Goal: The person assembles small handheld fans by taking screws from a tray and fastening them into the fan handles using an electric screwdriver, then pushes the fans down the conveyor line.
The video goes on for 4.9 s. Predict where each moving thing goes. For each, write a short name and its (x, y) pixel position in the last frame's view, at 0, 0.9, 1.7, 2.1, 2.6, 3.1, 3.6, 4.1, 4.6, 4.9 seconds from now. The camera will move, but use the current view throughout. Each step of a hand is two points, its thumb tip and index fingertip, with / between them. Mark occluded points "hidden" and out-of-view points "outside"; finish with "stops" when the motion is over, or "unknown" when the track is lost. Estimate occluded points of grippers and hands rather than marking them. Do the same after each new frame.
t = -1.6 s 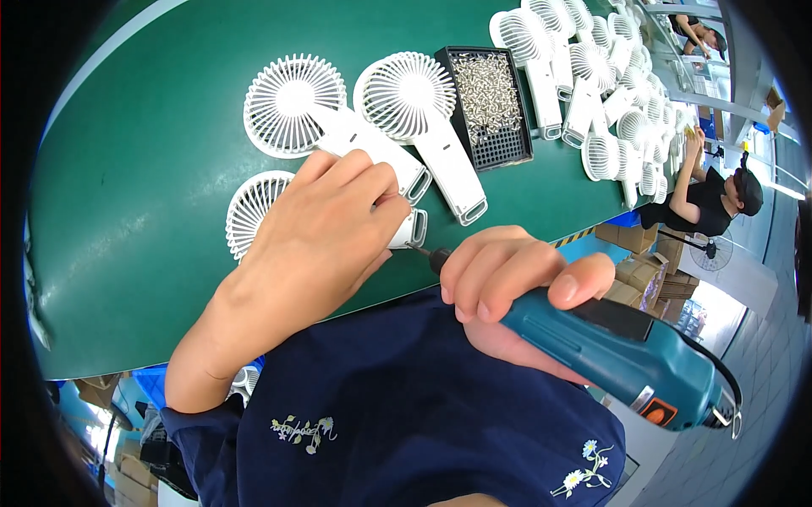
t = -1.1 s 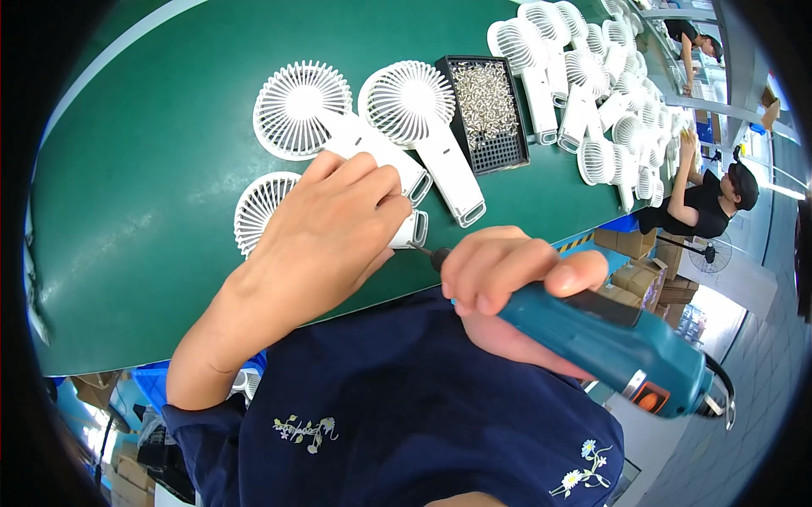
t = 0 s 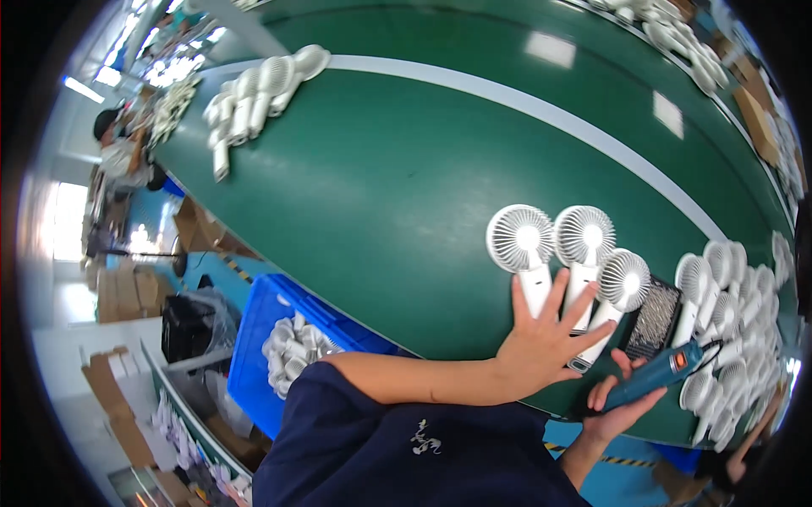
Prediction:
teal electric screwdriver: (647, 379) (631, 382) (637, 373) (633, 372) (633, 375) (632, 366) (625, 369) (619, 367) (680, 440) (699, 399)
white handheld fan: hidden hidden (337, 91) (412, 161) (409, 165) (409, 165) (409, 165) (472, 195) (545, 236) (598, 256)
white handheld fan: hidden hidden (310, 94) (392, 150) (379, 163) (378, 150) (366, 151) (408, 169) (462, 198) (515, 225)
white handheld fan: hidden hidden (224, 117) (224, 117) (281, 127) (324, 132) (319, 143) (371, 181) (444, 234) (511, 274)
left hand: (575, 374)/(613, 321) (347, 80)/(321, 62) (338, 119)/(311, 105) (401, 199)/(379, 163) (283, 143)/(262, 126) (374, 188)/(386, 156) (373, 203)/(370, 145) (418, 282)/(436, 221) (495, 302)/(533, 268) (558, 324)/(596, 290)
right hand: (665, 389)/(637, 360) (646, 397)/(616, 361) (652, 380)/(619, 354) (650, 378)/(616, 353) (646, 380)/(622, 356) (643, 377)/(615, 354) (638, 380)/(611, 356) (627, 376)/(596, 354) (683, 474)/(699, 409) (697, 458)/(731, 366)

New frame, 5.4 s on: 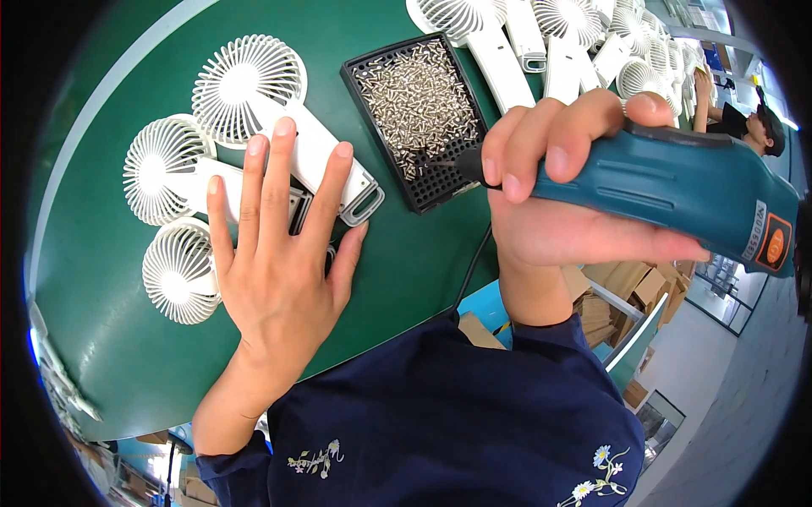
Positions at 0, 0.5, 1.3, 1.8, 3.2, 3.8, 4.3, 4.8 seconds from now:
teal electric screwdriver: (634, 180) (630, 183) (634, 297) (588, 309) (641, 288) (619, 238) (592, 302) (583, 317)
white handheld fan: (282, 120) (288, 124) (297, 130) (300, 134) stops
white handheld fan: (203, 181) (209, 179) (219, 176) (224, 177) stops
white handheld fan: (209, 269) (215, 273) (223, 280) stops
small silver screw: hidden hidden (394, 211) (357, 231) (392, 249) (386, 263) (354, 241) (343, 245)
right hand: (695, 281)/(671, 84) (696, 283)/(669, 87) (708, 400)/(740, 262) (649, 407)/(634, 251) (723, 363)/(733, 256) (712, 282)/(683, 170) (664, 393)/(676, 241) (643, 414)/(649, 265)

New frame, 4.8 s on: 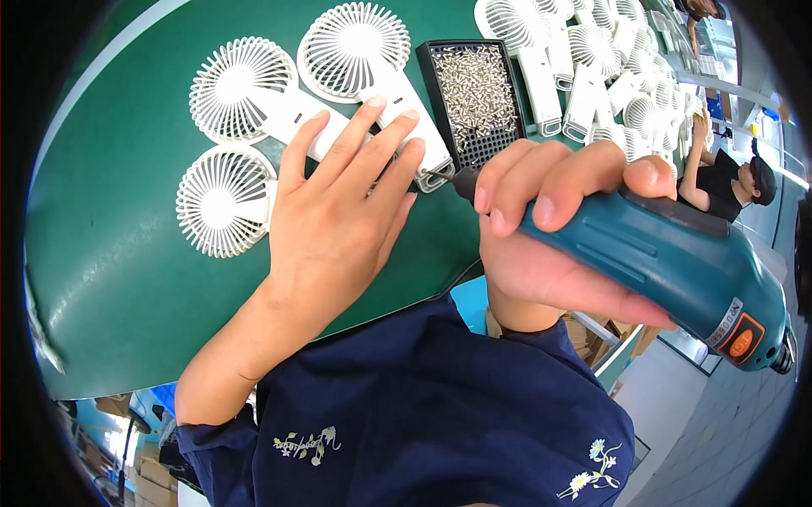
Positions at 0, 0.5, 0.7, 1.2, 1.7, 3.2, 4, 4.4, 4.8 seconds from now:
teal electric screwdriver: (622, 241) (611, 257) (613, 259) (643, 195) (653, 235) (646, 247) (616, 219) (612, 241) (616, 231)
white handheld fan: (279, 109) (279, 109) (279, 109) (284, 109) (309, 124) stops
small silver screw: hidden hidden hidden hidden (455, 199) (428, 251) (390, 184) stops
left hand: (386, 197)/(415, 145) (392, 193)/(407, 153) (398, 191)/(413, 153) (358, 174)/(370, 128) (406, 222)/(440, 174) (400, 246)/(407, 243) (359, 188)/(362, 171) (358, 190)/(360, 172) (365, 186)/(363, 170)
right hand: (663, 350)/(670, 170) (650, 354)/(647, 171) (658, 360)/(664, 193) (677, 268)/(671, 143) (711, 295)/(706, 192) (717, 294)/(681, 175) (675, 316)/(656, 120) (665, 343)/(612, 146) (669, 332)/(615, 141)

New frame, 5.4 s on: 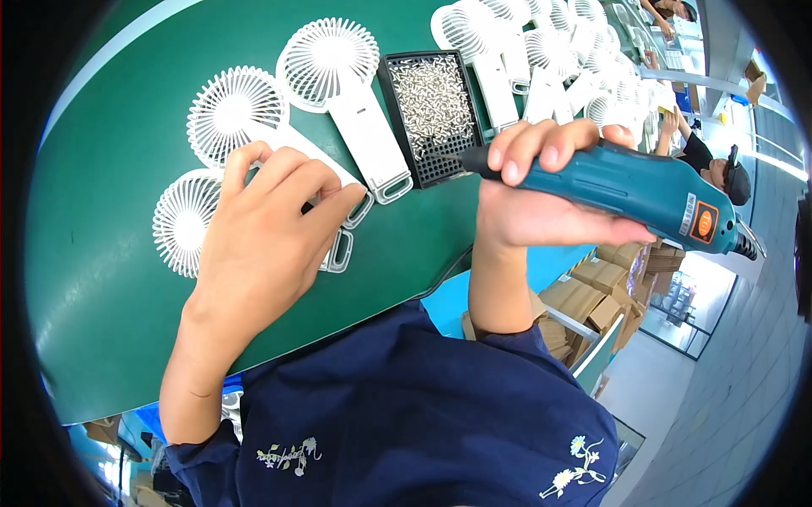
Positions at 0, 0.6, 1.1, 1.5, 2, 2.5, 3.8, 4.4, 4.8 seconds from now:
teal electric screwdriver: (609, 184) (611, 246) (592, 246) (594, 240) (558, 275) (521, 308) (610, 172) (605, 242) (585, 283)
small silver screw: hidden (387, 218) (365, 241) (366, 241) (321, 229) hidden hidden hidden hidden
small silver screw: hidden hidden hidden hidden hidden hidden hidden (379, 237) (348, 249)
left hand: (324, 224)/(345, 202) (367, 239)/(376, 206) (363, 246)/(364, 233) (362, 251)/(360, 232) (315, 237)/(327, 191) (309, 222)/(327, 187) (324, 206)/(332, 179) (374, 245)/(369, 230) (352, 267)/(362, 235)
right hand: (641, 259)/(629, 125) (693, 311)/(679, 187) (682, 296)/(648, 157) (683, 292)/(645, 153) (631, 361)/(577, 200) (463, 328)/(477, 233) (639, 237)/(619, 117) (684, 296)/(663, 181) (653, 347)/(625, 211)

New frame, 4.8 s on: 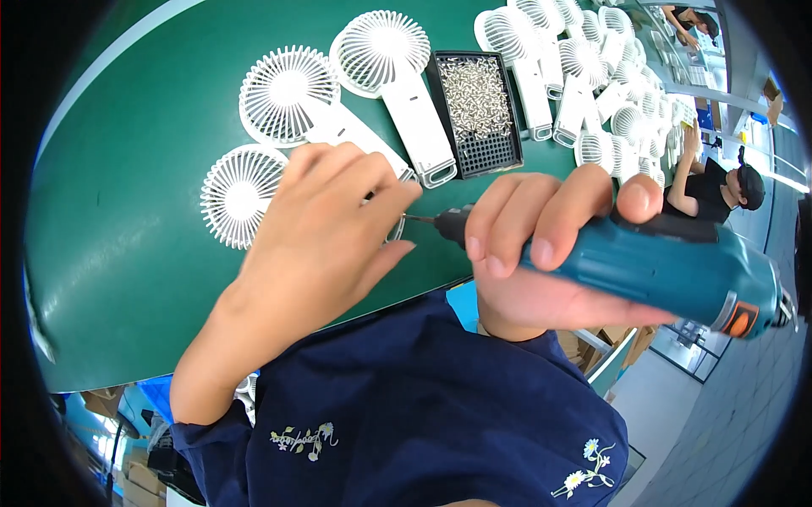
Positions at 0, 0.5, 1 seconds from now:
teal electric screwdriver: (622, 260) (586, 265) (575, 280)
small silver screw: (406, 217) (376, 212) (367, 214)
left hand: (393, 247)/(408, 214) (338, 249)/(355, 205) (333, 252)/(350, 208)
right hand: (678, 329)/(659, 188) (646, 340)/(585, 184) (587, 336)/(549, 211)

